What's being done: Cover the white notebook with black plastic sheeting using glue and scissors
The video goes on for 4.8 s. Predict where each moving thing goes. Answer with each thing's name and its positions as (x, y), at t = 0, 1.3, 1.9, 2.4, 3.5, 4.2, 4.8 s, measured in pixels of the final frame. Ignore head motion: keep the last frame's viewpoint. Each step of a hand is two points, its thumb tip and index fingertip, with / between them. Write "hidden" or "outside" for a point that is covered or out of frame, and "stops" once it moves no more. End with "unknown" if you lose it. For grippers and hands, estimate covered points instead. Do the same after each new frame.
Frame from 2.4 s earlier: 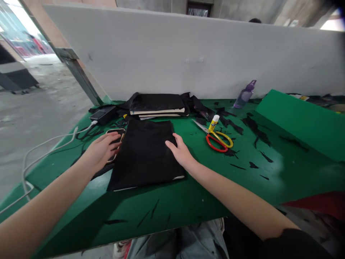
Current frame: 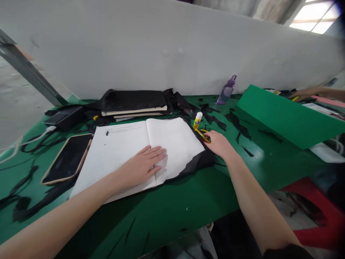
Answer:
scissors with red and yellow handles: (203, 135) (209, 125) (214, 122) (212, 121) (213, 122) (197, 130) (202, 128)
left hand: (161, 168)/(170, 156) (160, 170)/(169, 157) (160, 169)/(170, 158) (159, 174)/(169, 162) (162, 168)/(168, 163) (164, 164)/(168, 165) (166, 169)/(167, 171)
right hand: (203, 141)/(203, 137) (216, 134)/(219, 131) (210, 126)/(213, 125) (212, 126)/(215, 123) (210, 127)/(216, 123) (200, 135)/(211, 129) (200, 134)/(213, 128)

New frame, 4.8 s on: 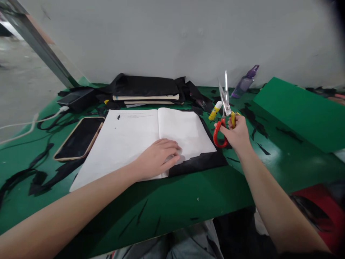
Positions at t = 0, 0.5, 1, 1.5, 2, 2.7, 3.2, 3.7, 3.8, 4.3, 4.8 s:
scissors with red and yellow handles: (226, 116) (233, 105) (222, 129) (227, 130) (223, 134) (223, 133) (225, 135) (226, 142) (225, 142) (223, 144) (221, 146)
left hand: (180, 158)/(180, 160) (182, 169)/(172, 166) (181, 169)/(171, 165) (180, 170)/(170, 167) (179, 168)/(172, 168) (179, 166)/(173, 167) (178, 166)/(171, 168) (177, 165)/(172, 169) stops
right hand: (216, 125)/(231, 120) (226, 116)/(234, 104) (228, 135)/(223, 124) (231, 138)/(227, 126) (231, 139)/(225, 128) (230, 139)/(225, 128) (233, 140)/(226, 130) (236, 146)/(225, 136) (236, 146)/(225, 137) (236, 147)/(224, 138) (233, 149)/(222, 141)

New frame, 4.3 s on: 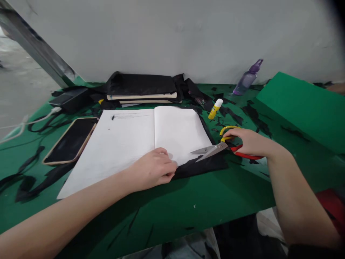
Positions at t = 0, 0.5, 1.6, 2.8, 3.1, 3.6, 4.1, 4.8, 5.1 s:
scissors with red and yellow handles: (223, 145) (221, 148) (220, 150) (221, 149) (221, 150) (222, 137) (218, 137) (217, 148) (216, 150)
right hand: (236, 149)/(224, 138) (233, 151)/(221, 142) (233, 153)/(223, 146) (233, 152)/(225, 147) (233, 152)/(226, 147) (231, 144)/(224, 135) (219, 146)/(221, 131) (224, 153)/(217, 141) (226, 155)/(217, 141)

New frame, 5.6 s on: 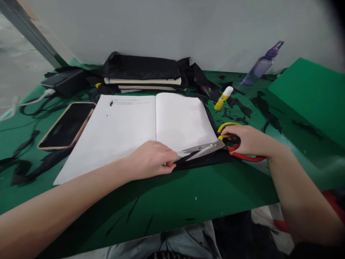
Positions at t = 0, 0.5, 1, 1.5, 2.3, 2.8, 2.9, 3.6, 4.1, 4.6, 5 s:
scissors with red and yellow handles: (220, 144) (220, 145) (220, 145) (221, 144) (221, 144) (223, 141) (223, 137) (223, 128) (227, 121) (221, 126) (217, 136)
left hand: (173, 163)/(164, 166) (173, 163)/(164, 166) (173, 162)/(165, 166) (173, 162)/(165, 166) (173, 163)/(164, 166) (173, 163)/(164, 166) (173, 163)/(164, 166) (176, 162)/(173, 165) (175, 160)/(174, 162) (173, 161)/(176, 161) (174, 158)/(177, 158)
right hand: (229, 149)/(223, 139) (229, 148)/(222, 140) (230, 148)/(223, 141) (232, 147)/(223, 140) (232, 148)/(224, 142) (233, 144)/(228, 139) (232, 140)/(227, 135) (222, 141)/(226, 124) (230, 129)/(230, 115) (230, 133)/(222, 118) (228, 137)/(218, 127)

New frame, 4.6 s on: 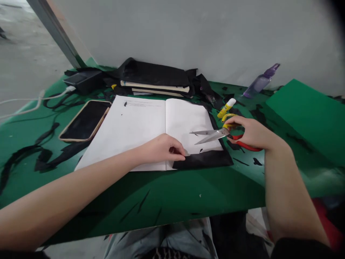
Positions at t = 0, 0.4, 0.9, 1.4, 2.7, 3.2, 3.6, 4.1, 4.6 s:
scissors with red and yellow handles: (225, 132) (220, 141) (217, 145) (216, 147) (216, 149) (212, 152) (210, 152) stops
right hand: (233, 138)/(226, 125) (231, 143)/(221, 133) (228, 148)/(216, 136) (224, 147)/(215, 139) (221, 161)/(218, 142) (216, 162)/(213, 145) (218, 152)/(211, 146) (217, 151)/(210, 144) (216, 148)/(212, 145)

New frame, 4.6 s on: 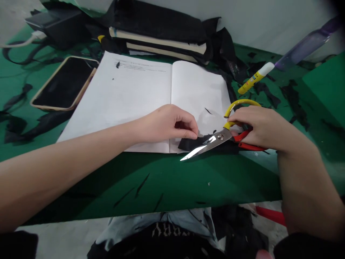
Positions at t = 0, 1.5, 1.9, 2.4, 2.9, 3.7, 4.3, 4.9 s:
scissors with red and yellow handles: (224, 135) (247, 100) (254, 94) (209, 83) (174, 76) (170, 79) (176, 81) (175, 82)
small black plastic offcut: (189, 145) (195, 84) (208, 65) stops
left hand: (199, 137)/(198, 139) (182, 105)/(190, 86) (176, 102)/(186, 79) (199, 112)/(202, 110) (180, 77)/(182, 97) (173, 76)/(176, 87) (182, 80)/(183, 93) (180, 84)/(181, 92)
right hand: (236, 131)/(230, 127) (244, 112)/(251, 101) (244, 105)/(256, 94) (229, 101)/(226, 89) (186, 92)/(179, 95) (249, 86)/(237, 79) (234, 96)/(228, 85) (225, 98)/(224, 87)

